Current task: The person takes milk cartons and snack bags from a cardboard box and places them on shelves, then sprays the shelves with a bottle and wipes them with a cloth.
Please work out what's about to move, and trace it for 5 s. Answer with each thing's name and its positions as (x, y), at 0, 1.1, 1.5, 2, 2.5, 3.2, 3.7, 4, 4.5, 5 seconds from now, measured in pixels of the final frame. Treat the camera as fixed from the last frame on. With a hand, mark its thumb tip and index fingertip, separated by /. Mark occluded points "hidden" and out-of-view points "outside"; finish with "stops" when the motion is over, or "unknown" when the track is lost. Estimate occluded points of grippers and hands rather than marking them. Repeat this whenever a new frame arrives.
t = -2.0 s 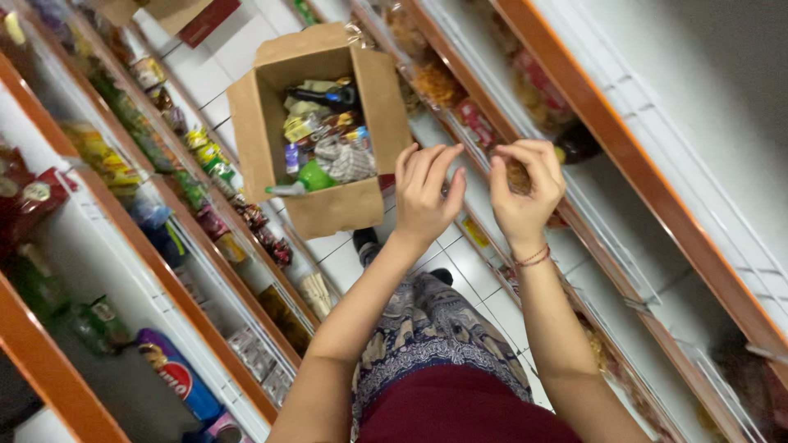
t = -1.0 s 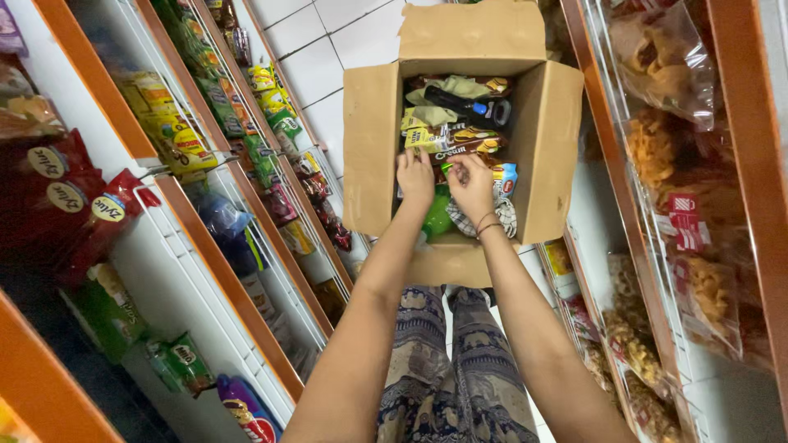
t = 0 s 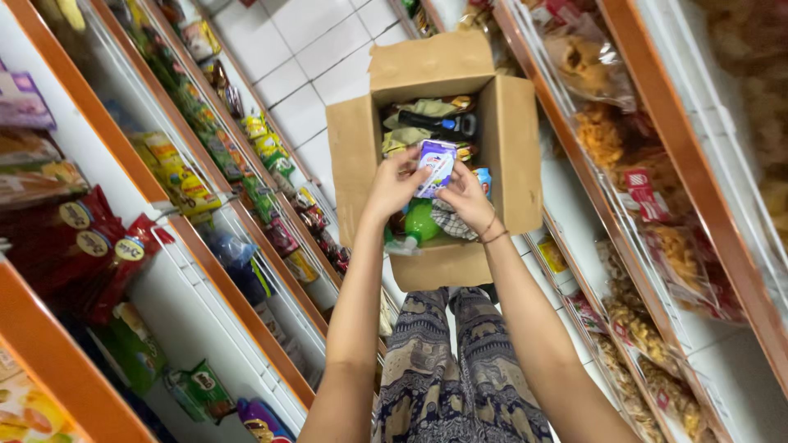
purple blueberry yogurt drink carton: (435, 169) outside hidden hidden hidden hidden hidden hidden hidden hidden
left hand: (430, 169)/(423, 148) outside unknown
right hand: (437, 193)/(436, 160) outside outside unknown

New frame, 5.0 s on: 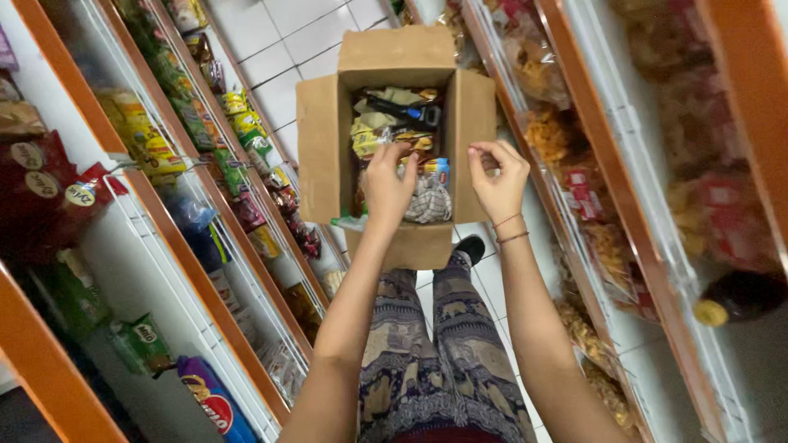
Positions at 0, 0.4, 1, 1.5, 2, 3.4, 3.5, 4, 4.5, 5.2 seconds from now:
yellow Ultra Milk carton: (366, 144) (366, 137) (374, 138) (394, 131) (481, 148) hidden hidden hidden hidden hidden
left hand: (414, 155)/(407, 145) (370, 148)/(368, 133) (378, 136)/(377, 131) (371, 150)/(373, 118) (460, 172)/(454, 112) unknown
right hand: (473, 149)/(474, 147) (410, 146)/(411, 144) (393, 147)/(396, 141) (407, 140)/(400, 133) (482, 177)/(492, 132) unknown

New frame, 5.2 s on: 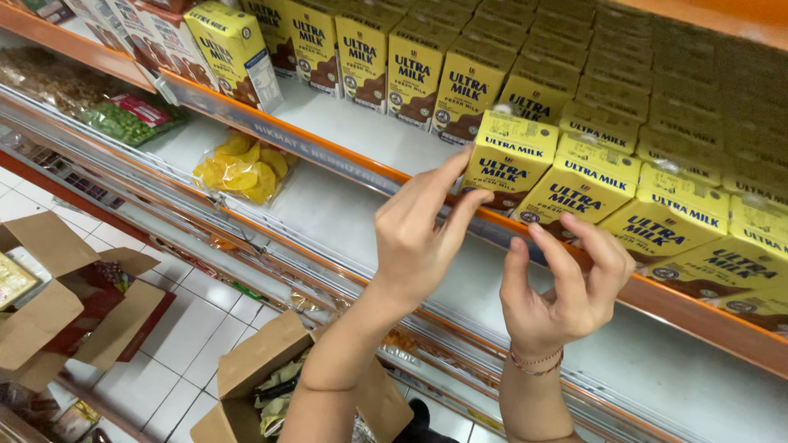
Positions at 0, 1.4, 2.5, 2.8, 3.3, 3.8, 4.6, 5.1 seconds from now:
yellow Ultra Milk carton: (261, 421) (261, 421) (261, 421) (261, 421) (261, 421) (215, 389) (197, 376) (161, 340)
open cardboard box of groceries: (295, 391) (292, 411) (287, 424) (259, 403) (221, 391) (236, 364) stops
left hand: (482, 188)/(467, 146) outside/(253, 436) outside outside (189, 432)/(174, 423) (238, 388)/(238, 380) (188, 400)/(181, 378) (160, 356)/(147, 323)
right hand: (517, 235)/(536, 229) (340, 399)/(338, 383) (339, 407)/(328, 397) (306, 387)/(297, 379) (282, 366)/(273, 355) (260, 363)/(255, 350) (215, 371)/(216, 381) (167, 349)/(169, 325)

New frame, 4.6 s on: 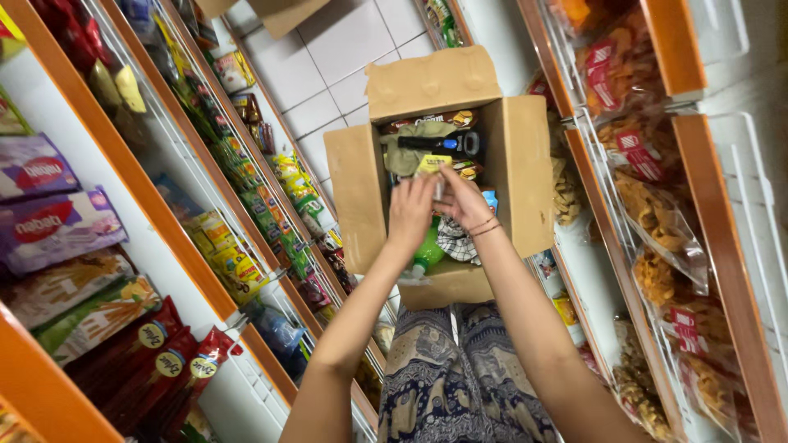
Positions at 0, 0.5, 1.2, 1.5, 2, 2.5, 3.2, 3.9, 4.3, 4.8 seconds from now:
yellow Ultra Milk carton: (433, 170) (614, 234) hidden hidden hidden hidden hidden hidden hidden hidden
left hand: (427, 200)/(434, 173) (583, 248)/(586, 175) unknown
right hand: (447, 171)/(435, 178) (587, 237)/(589, 184) unknown

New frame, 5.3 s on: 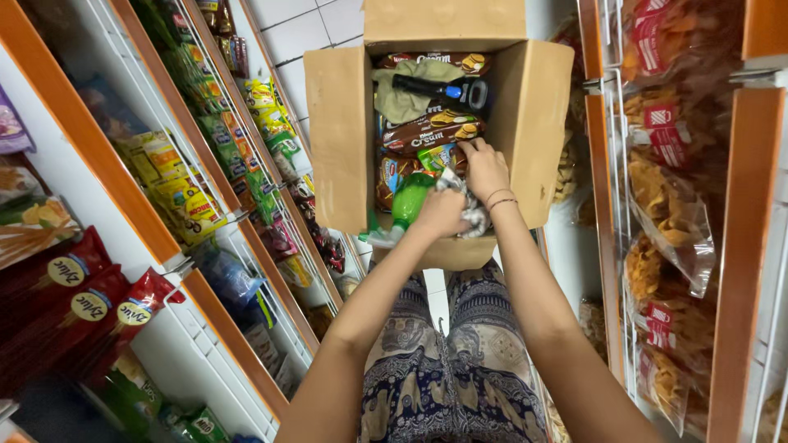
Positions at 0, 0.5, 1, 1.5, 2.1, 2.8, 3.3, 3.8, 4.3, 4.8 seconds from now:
orange mixed fruit yogurt drink carton: hidden hidden hidden hidden hidden hidden (425, 177) (432, 178) outside hidden
checkered cloth: (462, 203) (402, 134) (403, 151) (403, 151) (403, 151) (403, 151) (403, 151) hidden hidden hidden
green spray bottle: (411, 201) (411, 201) (411, 201) (411, 201) (407, 208) (460, 90) (423, 96) (426, 113) stops
left hand: (465, 225)/(460, 213) (404, 166)/(404, 161) (411, 106)/(403, 99) (408, 92)/(406, 96) (402, 105)/(395, 86) (433, 190)/(435, 175) (419, 191)/(417, 167) (437, 167)/(424, 133) (770, 369)/outside unknown
right hand: (472, 167)/(462, 145) (466, 187)/(464, 152) (464, 191)/(465, 158) (463, 171)/(449, 141) (415, 225)/(395, 209) (458, 116)/(460, 93) (427, 123)/(426, 92) (440, 194)/(429, 159) outside unknown

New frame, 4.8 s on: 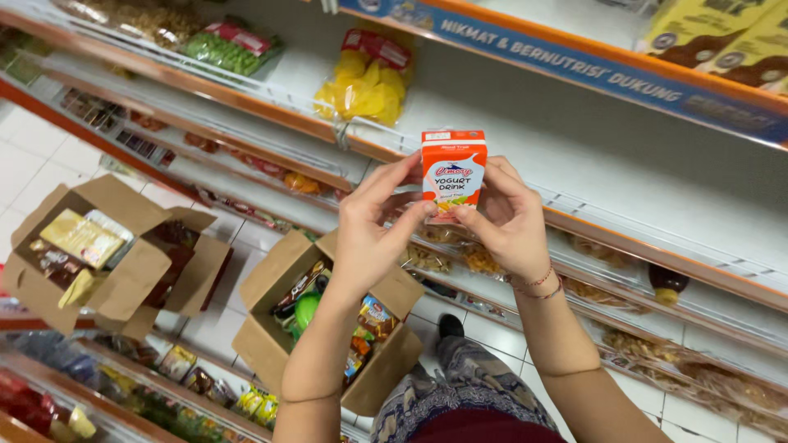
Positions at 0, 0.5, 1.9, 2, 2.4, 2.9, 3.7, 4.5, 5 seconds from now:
orange mixed fruit yogurt drink carton: (453, 175) (648, 162) outside outside outside outside outside hidden hidden
left hand: (429, 204)/(419, 149) (608, 188)/(630, 123) outside outside outside outside outside (738, 257)/(764, 245) (319, 315)/(306, 308)
right hand: (452, 209)/(457, 159) (619, 202)/(664, 158) outside outside outside outside outside (732, 242)/(769, 231) (370, 250)/(363, 239)

